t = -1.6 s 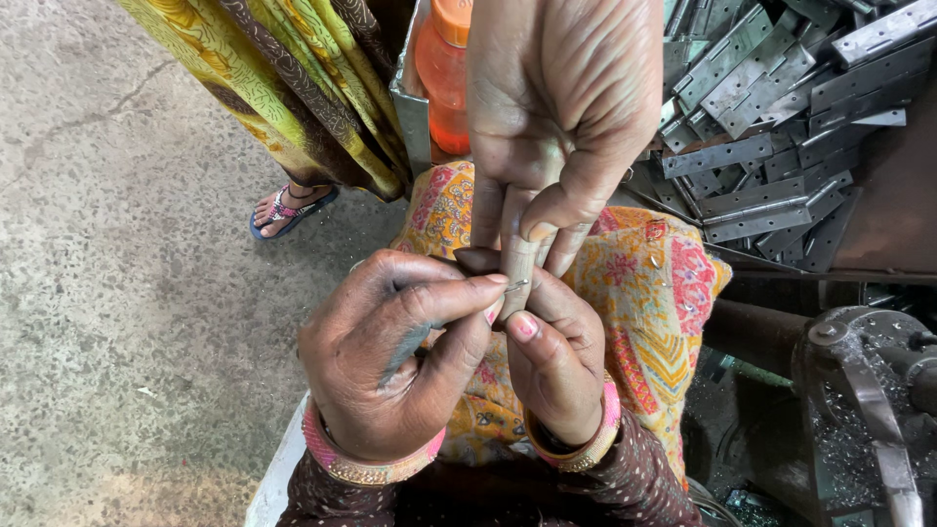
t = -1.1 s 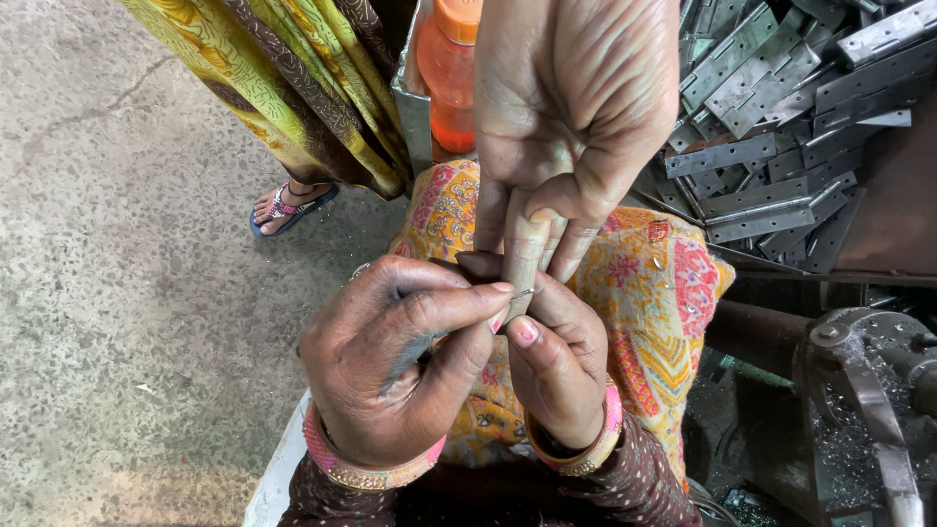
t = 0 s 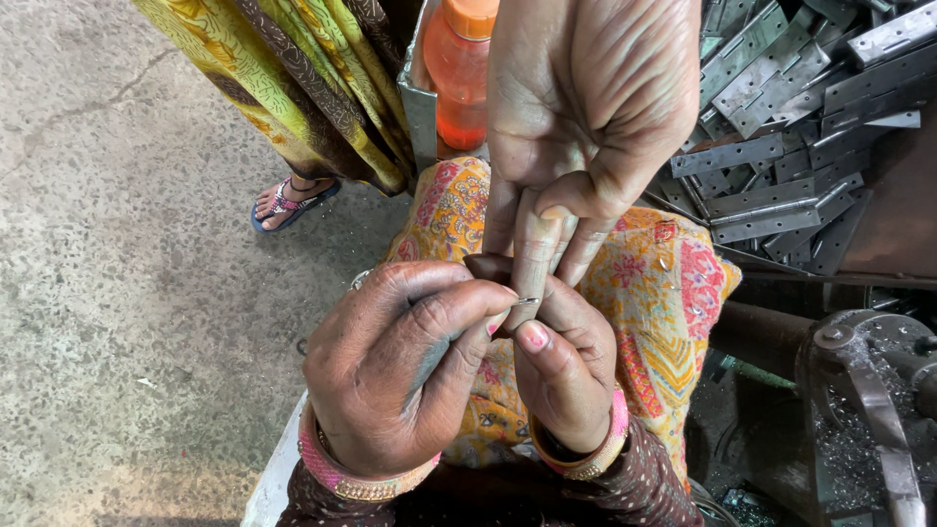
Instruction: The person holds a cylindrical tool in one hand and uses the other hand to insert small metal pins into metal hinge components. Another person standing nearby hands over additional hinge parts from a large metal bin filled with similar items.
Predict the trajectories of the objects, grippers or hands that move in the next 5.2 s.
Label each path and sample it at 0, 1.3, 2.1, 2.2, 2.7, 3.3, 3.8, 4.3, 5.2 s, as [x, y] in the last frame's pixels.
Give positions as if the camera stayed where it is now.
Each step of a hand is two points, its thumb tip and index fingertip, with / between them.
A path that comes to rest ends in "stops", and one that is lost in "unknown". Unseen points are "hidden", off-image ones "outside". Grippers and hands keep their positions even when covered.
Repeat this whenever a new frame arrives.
small metal safety pin: [523, 302] [528, 312] [529, 326] [525, 329] hidden hidden hidden hidden hidden
left hand: [497, 311]/[496, 289] [486, 315]/[497, 291] [479, 330]/[492, 310] [479, 332]/[491, 311] [476, 333]/[465, 324] [419, 283]/[429, 270] [460, 301]/[450, 283] [471, 318]/[468, 297] [461, 378]/[466, 373]
right hand: [536, 333]/[494, 264] [532, 333]/[488, 273] [532, 343]/[486, 280] [530, 341]/[485, 278] [519, 303]/[474, 253] [510, 287]/[473, 232] [499, 301]/[470, 233] [492, 307]/[480, 242] [512, 411]/[507, 335]

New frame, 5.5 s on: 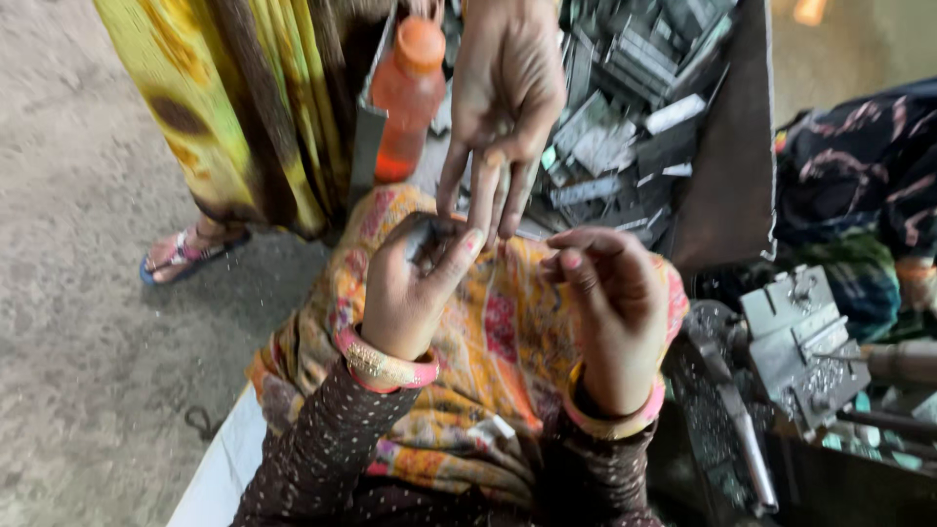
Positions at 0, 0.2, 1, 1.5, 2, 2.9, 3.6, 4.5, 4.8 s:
left hand: [472, 238]/[462, 247] [483, 246]/[472, 250] [517, 255]/[498, 240] [515, 256]/[490, 241] [510, 257]/[486, 241] [512, 267]/[486, 249] [512, 264]/[489, 250] [516, 273]/[490, 255] [507, 267]/[483, 254]
right hand: [567, 254]/[567, 238] [564, 252]/[569, 243] [524, 230]/[541, 216] [510, 224]/[514, 209] [564, 222]/[576, 215] [527, 245]/[514, 213] [546, 247]/[543, 233] [521, 253]/[527, 223] [551, 239]/[562, 219]

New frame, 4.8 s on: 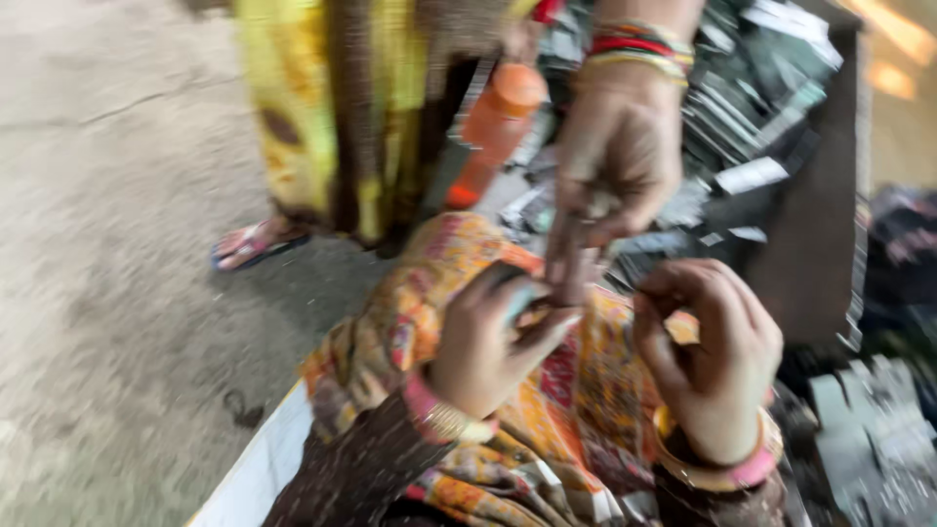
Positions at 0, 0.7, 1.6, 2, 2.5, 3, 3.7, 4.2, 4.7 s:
small metal safety pin: hidden hidden hidden hidden hidden [549, 283] [581, 285] [594, 286] [571, 297]
left hand: [573, 312]/[550, 294] [502, 333]/[506, 327] [491, 309]/[500, 302] [479, 300]/[491, 294] [469, 306]/[487, 304] [575, 308]/[580, 292] [602, 319]/[607, 298] [596, 327]/[620, 295] [570, 342]/[603, 313]

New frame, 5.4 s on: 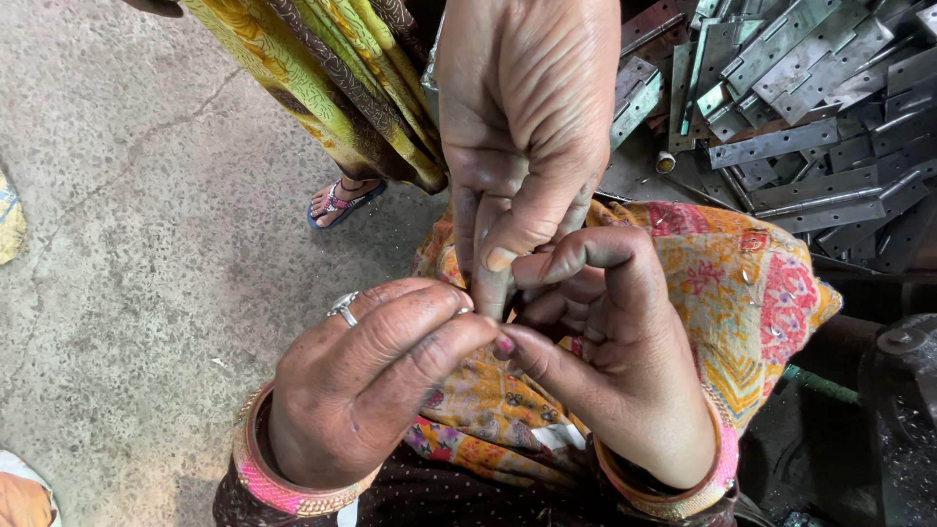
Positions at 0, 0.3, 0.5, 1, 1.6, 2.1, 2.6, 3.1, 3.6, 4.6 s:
small metal safety pin: [463, 310] [454, 301] [458, 315] [460, 328] [460, 321] [455, 315] [449, 317] [442, 292] [466, 307] [432, 286]
left hand: [458, 372]/[479, 316] [452, 364]/[478, 308] [456, 372]/[480, 317] [450, 386]/[479, 328] [459, 379]/[487, 321] [447, 373]/[475, 318] [448, 371]/[471, 319] [475, 349]/[468, 304] [456, 365]/[479, 308] [482, 341]/[465, 292]
right hand: [510, 343]/[561, 264] [511, 342]/[560, 268] [510, 345]/[561, 268] [507, 350]/[558, 273] [509, 349]/[560, 273] [516, 347]/[569, 275] [520, 348]/[574, 275] [527, 346]/[576, 281] stops

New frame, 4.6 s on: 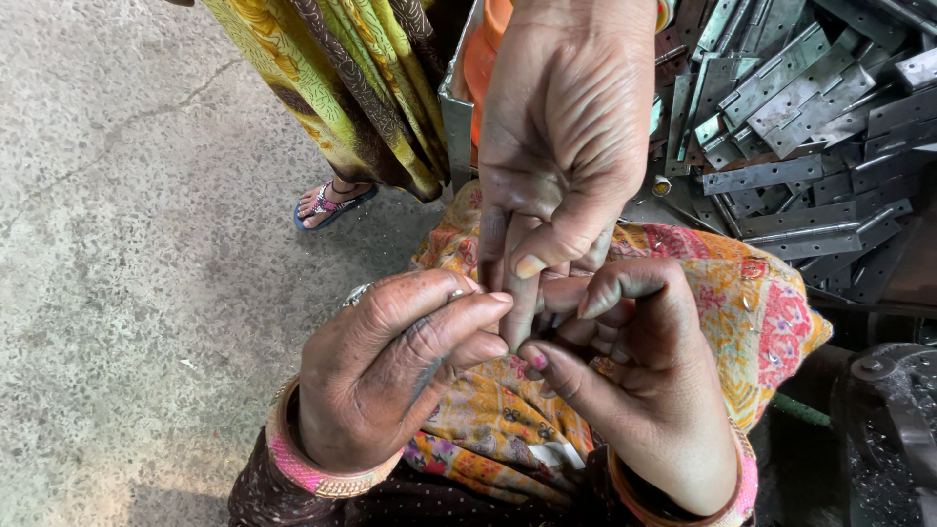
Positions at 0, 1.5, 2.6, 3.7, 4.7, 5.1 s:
small metal safety pin: [457, 294] [505, 324] [518, 337] [512, 343] stops
left hand: [503, 351]/[494, 303] [489, 335]/[501, 303] [511, 349]/[515, 321] [504, 350]/[510, 323] [504, 360]/[510, 333] [501, 346]/[509, 321]
right hand: [542, 356]/[592, 297] [542, 357]/[603, 297] [545, 366]/[609, 307] [553, 371]/[618, 316] stops

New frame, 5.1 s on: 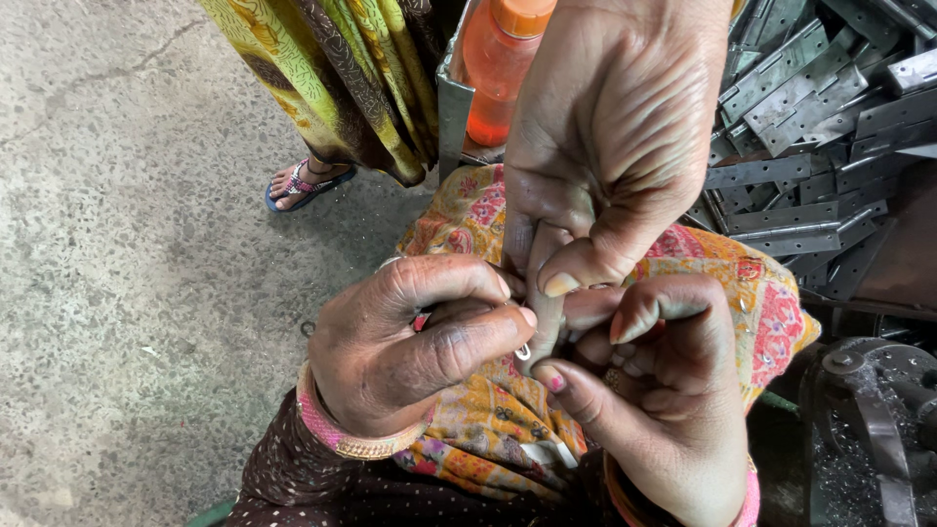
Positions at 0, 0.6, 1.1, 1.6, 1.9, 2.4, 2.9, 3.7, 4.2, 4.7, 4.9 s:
small metal safety pin: [521, 348] [529, 356] [524, 359] [539, 360] [532, 363] [533, 348] [526, 364] [530, 363] [526, 370] [527, 358] [532, 361]
left hand: [511, 351]/[524, 326] [517, 355]/[532, 338] [514, 356]/[529, 341] [520, 365]/[541, 341] [518, 364]/[533, 340] [517, 349]/[536, 326] [511, 368]/[527, 338] [514, 372]/[528, 344] [518, 376]/[527, 344] [504, 363]/[527, 336] [507, 369]/[531, 340]

